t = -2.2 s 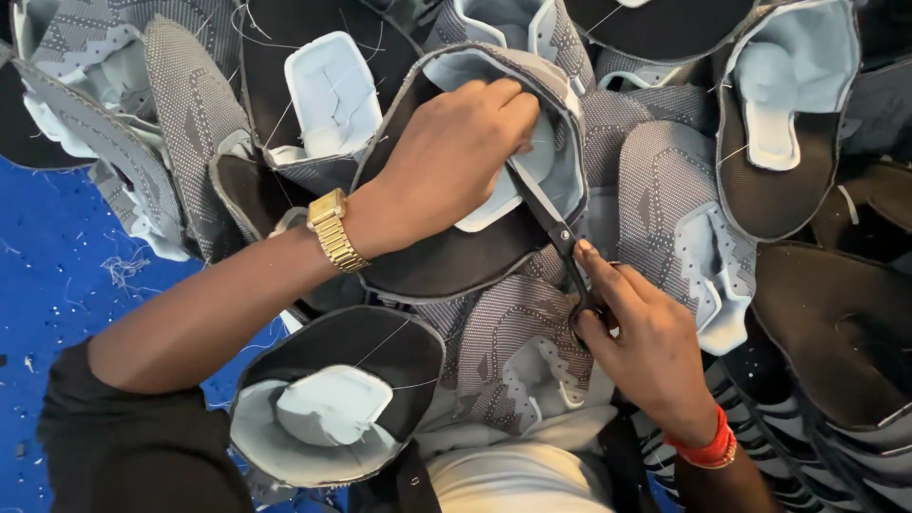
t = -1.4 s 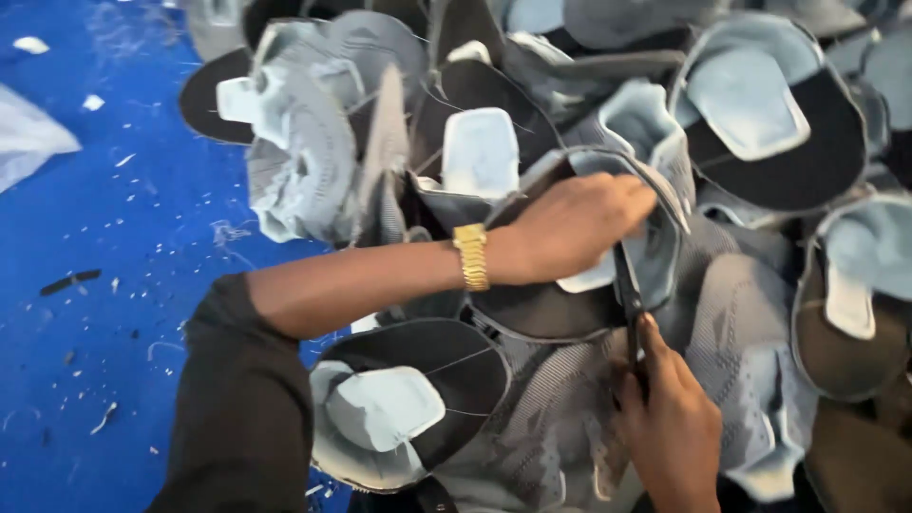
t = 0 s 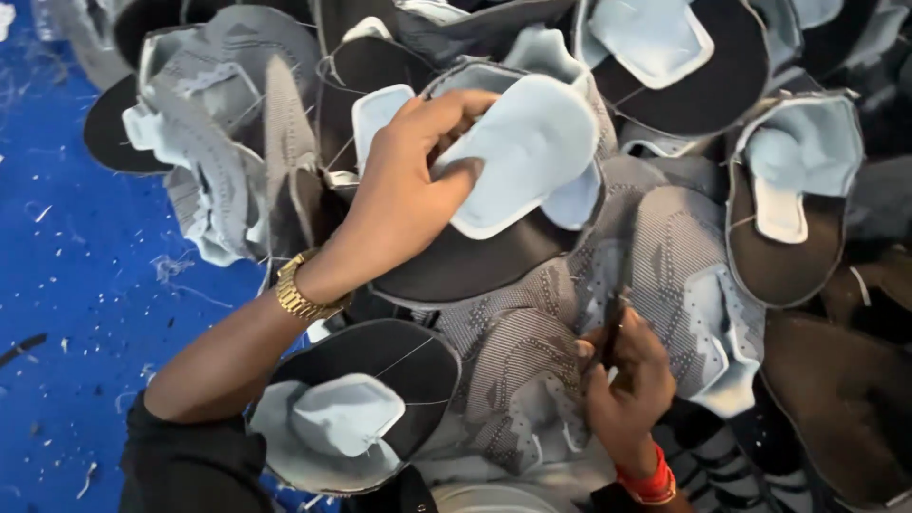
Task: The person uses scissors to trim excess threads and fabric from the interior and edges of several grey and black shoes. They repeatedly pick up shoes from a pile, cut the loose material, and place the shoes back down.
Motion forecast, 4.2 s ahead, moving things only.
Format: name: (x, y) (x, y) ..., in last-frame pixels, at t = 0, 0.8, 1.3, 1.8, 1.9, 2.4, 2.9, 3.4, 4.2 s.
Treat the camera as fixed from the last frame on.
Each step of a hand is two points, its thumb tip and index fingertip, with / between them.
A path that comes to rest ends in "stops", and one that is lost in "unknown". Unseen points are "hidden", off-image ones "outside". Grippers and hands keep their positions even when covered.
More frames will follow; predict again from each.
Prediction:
black-handled scissors: (617, 306) (593, 290) (586, 284) (591, 288) (596, 287) (581, 287) (585, 282) (581, 313) (625, 289)
grey shoe upper with black lining: (484, 185) (502, 231) (494, 230) (500, 229) (498, 229) (498, 224) (502, 222) (500, 230) (491, 230)
left hand: (476, 166)/(500, 106) (530, 222)/(560, 188) (524, 214)/(553, 180) (529, 216)/(552, 182) (533, 219)/(549, 191) (540, 213)/(531, 199) (546, 212)/(534, 198) (531, 199)/(555, 166) (506, 202)/(547, 130)
right hand: (599, 353)/(632, 314) (591, 341)/(613, 292) (590, 345)/(600, 288) (588, 347)/(604, 295) (594, 347)/(611, 296) (592, 350)/(597, 290) (590, 341)/(598, 281) (586, 356)/(598, 310) (608, 354)/(636, 309)

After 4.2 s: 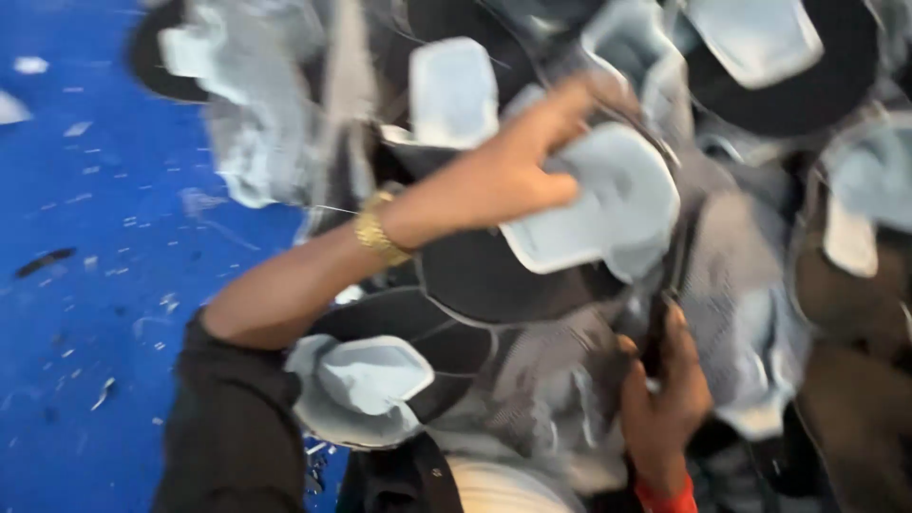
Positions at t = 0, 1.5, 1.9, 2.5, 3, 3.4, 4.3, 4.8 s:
black-handled scissors: (670, 292) hidden (670, 261) (651, 276) (616, 308) (601, 296) (597, 279) (583, 292)
grey shoe upper with black lining: (549, 214) (542, 94) (548, 101) (551, 101) (565, 113) (563, 126) (557, 131) (554, 137)
left hand: (570, 185)/(630, 110) (533, 203)/(558, 118) (537, 195)/(555, 132) (534, 204)/(546, 132) (530, 218)/(548, 129) (527, 234)/(558, 145) stops

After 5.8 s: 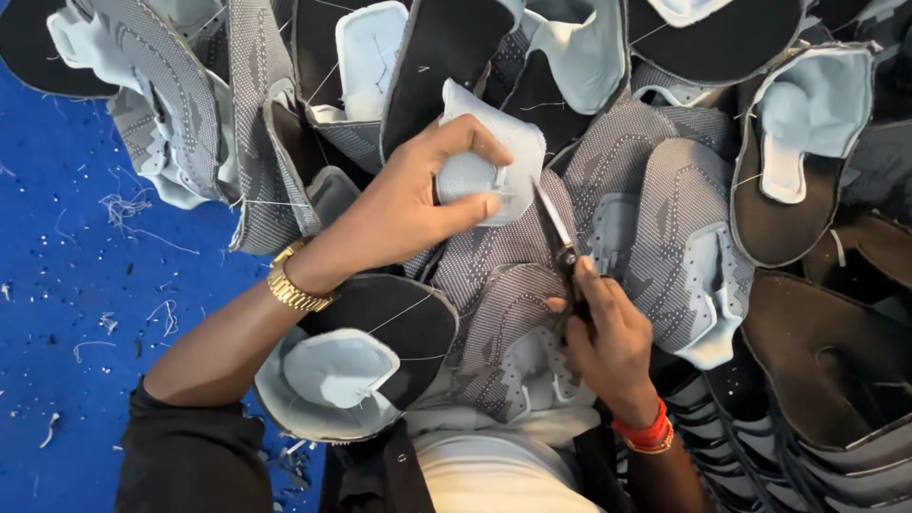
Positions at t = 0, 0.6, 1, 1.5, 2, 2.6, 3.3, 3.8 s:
black-handled scissors: (569, 258) (589, 264) (577, 252) (572, 243) (565, 246) (566, 250) (567, 256) (574, 255)
grey shoe upper with black lining: (502, 78) (513, 89) (520, 79) (521, 74) (537, 74) (522, 85) stops
left hand: (490, 202)/(501, 151) (498, 185)/(512, 117) (493, 191)/(511, 124) (489, 195)/(513, 121) (482, 213)/(505, 89) (473, 222)/(513, 95) (477, 220)/(518, 95) (475, 222)/(526, 97)
right hand: (579, 307)/(586, 255) (585, 322)/(607, 261) (574, 312)/(594, 249) (583, 308)/(590, 247) (576, 303)/(584, 237) (569, 300)/(588, 243) (583, 313)/(588, 254) (589, 303)/(592, 249)

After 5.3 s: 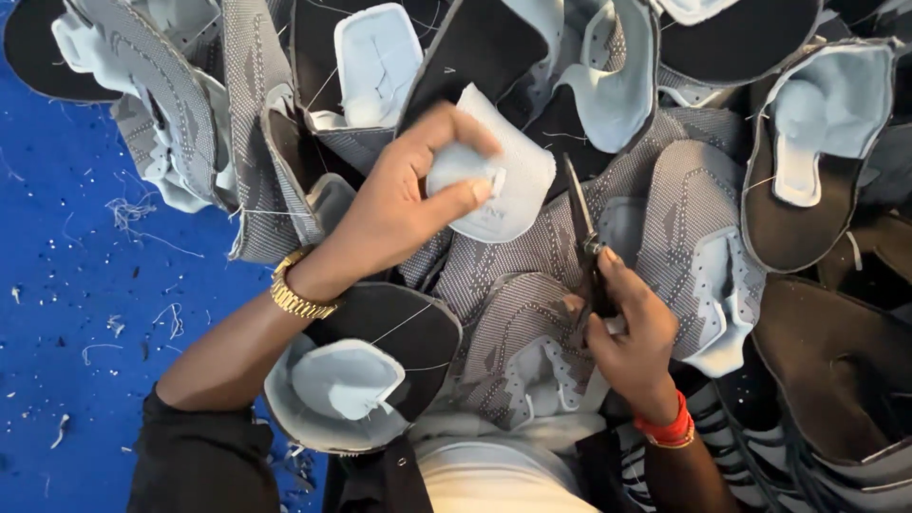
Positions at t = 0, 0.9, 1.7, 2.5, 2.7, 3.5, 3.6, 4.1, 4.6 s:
black-handled scissors: (591, 249) (508, 304) (520, 286) (548, 279) (560, 283) (663, 286) (663, 283) (722, 175) (675, 92)
grey shoe upper with black lining: (527, 93) (525, 102) (523, 100) outside hidden hidden hidden hidden hidden
grey shoe upper with black lining: (734, 31) (734, 31) (734, 31) (734, 31) (734, 31) (720, 3) outside outside outside
left hand: (482, 196)/(485, 159) (468, 191)/(460, 185) (445, 152)/(444, 155) (371, 13)/outside outside (721, 81)/(788, 8) (716, 14)/outside outside outside
right hand: (600, 312)/(609, 256) (553, 377)/(495, 312) (541, 373)/(519, 296) (534, 352)/(548, 288) (547, 360)/(564, 289) (644, 353)/(651, 288) (645, 352)/(654, 288) (769, 257)/(687, 180) (724, 138)/(655, 102)

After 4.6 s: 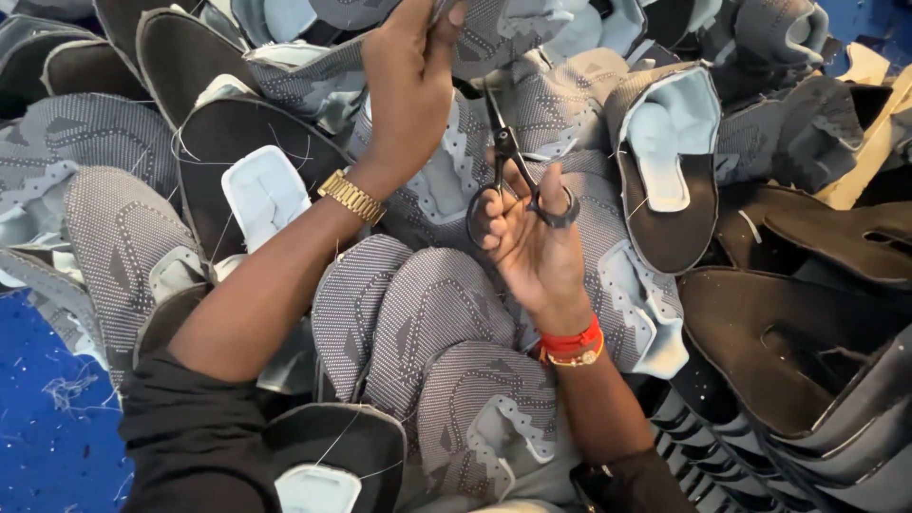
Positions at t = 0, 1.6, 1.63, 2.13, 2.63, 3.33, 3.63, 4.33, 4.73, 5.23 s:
black-handled scissors: (504, 143) (531, 133) (535, 133) (529, 134) (581, 148) (476, 309) (507, 350) (475, 372) (486, 377) (465, 379)
grey shoe upper with black lining: (442, 23) (449, 24) (452, 24) (448, 24) (121, 206) (398, 278) (404, 263) (387, 273) stops
left hand: (454, 9)/(454, 4) (442, 19)/outside (442, 19)/outside (441, 19)/outside (282, 137)/(281, 128) (380, 318)/(389, 288) (404, 342)/(391, 288) (355, 301)/(359, 285) (392, 302)/(372, 292) (354, 298)/(354, 292)
right hand: (561, 167)/(494, 154) (577, 169)/(520, 148) (586, 166)/(521, 146) (568, 165)/(518, 148) (586, 213)/(586, 161) (495, 387)/(488, 301) (538, 437)/(497, 342) (547, 419)/(467, 372) (555, 428)/(474, 368) (537, 424)/(457, 382)

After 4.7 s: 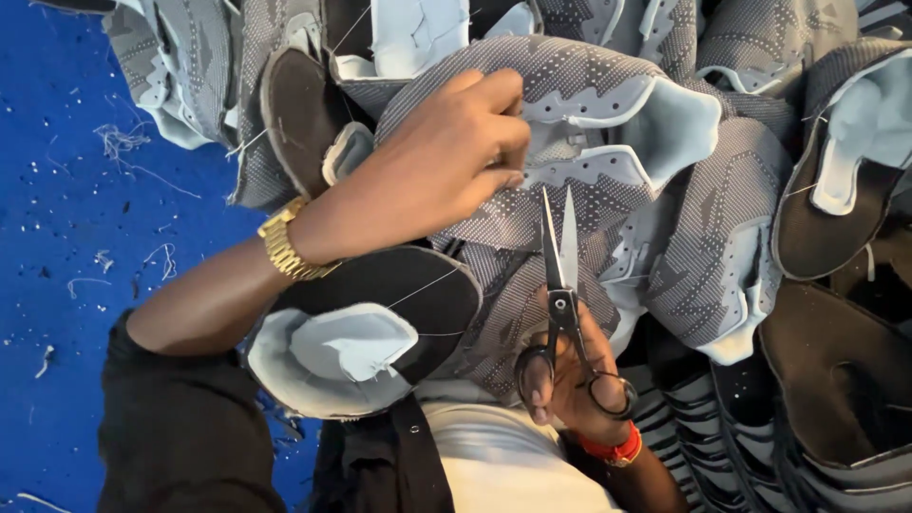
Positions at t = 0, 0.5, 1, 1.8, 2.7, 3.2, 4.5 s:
black-handled scissors: (561, 306) (539, 299) (548, 301) (537, 291) (546, 249) (531, 256) (577, 264)
left hand: (522, 185)/(509, 164) (489, 160)/(497, 153) (499, 187)/(521, 159) (494, 153)/(493, 145) (495, 145)/(523, 106) (508, 149)/(508, 127) (485, 109)/(507, 47)
right hand: (622, 386)/(544, 293) (606, 373)/(521, 298) (621, 372)/(533, 293) (608, 365)/(524, 291) (623, 323)/(541, 251) (559, 343)/(529, 260) (601, 356)/(570, 266)

